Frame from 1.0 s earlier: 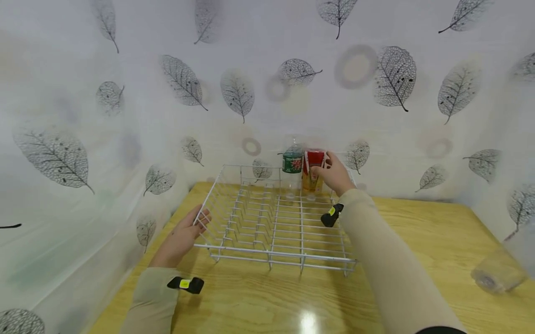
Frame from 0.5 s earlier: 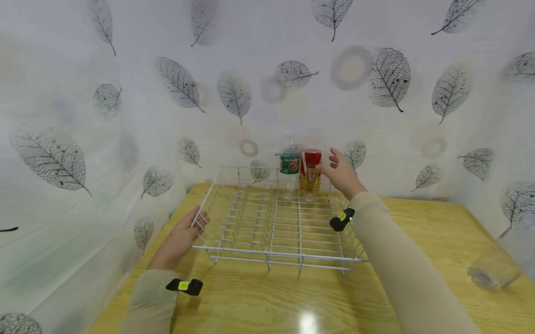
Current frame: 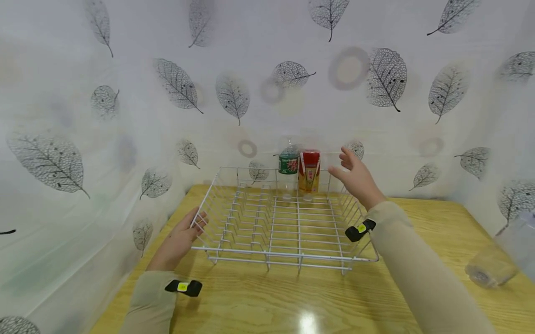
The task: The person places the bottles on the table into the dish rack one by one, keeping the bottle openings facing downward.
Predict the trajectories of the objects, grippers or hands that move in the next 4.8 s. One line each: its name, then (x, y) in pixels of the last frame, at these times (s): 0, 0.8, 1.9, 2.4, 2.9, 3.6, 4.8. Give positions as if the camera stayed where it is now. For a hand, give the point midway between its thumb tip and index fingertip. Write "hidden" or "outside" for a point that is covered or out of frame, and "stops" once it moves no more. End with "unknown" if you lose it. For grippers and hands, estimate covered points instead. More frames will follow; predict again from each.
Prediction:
clear plastic bottle with purple neck: (504, 257) (504, 257) (504, 257) (504, 257) (503, 250) (495, 236) (384, 200)
right hand: (335, 155) (373, 172) outside (514, 248) (501, 257) (479, 245) (392, 217)

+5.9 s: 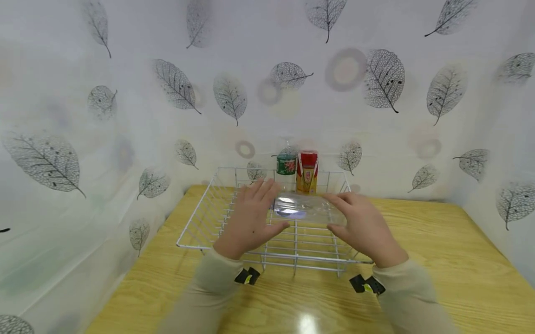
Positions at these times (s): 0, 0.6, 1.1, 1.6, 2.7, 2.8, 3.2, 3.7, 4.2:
clear plastic bottle with purple neck: (306, 209) (307, 212) (307, 215) (312, 212) (321, 209) (321, 210) (322, 210) (326, 212) (333, 207)
left hand: (285, 203) (294, 217) (293, 218) (291, 215) (304, 218) (305, 219) (305, 220) (278, 214) (234, 211)
right hand: (325, 212) (311, 218) (309, 219) (322, 200) (338, 189) (336, 190) (334, 190) (335, 190) (341, 184)

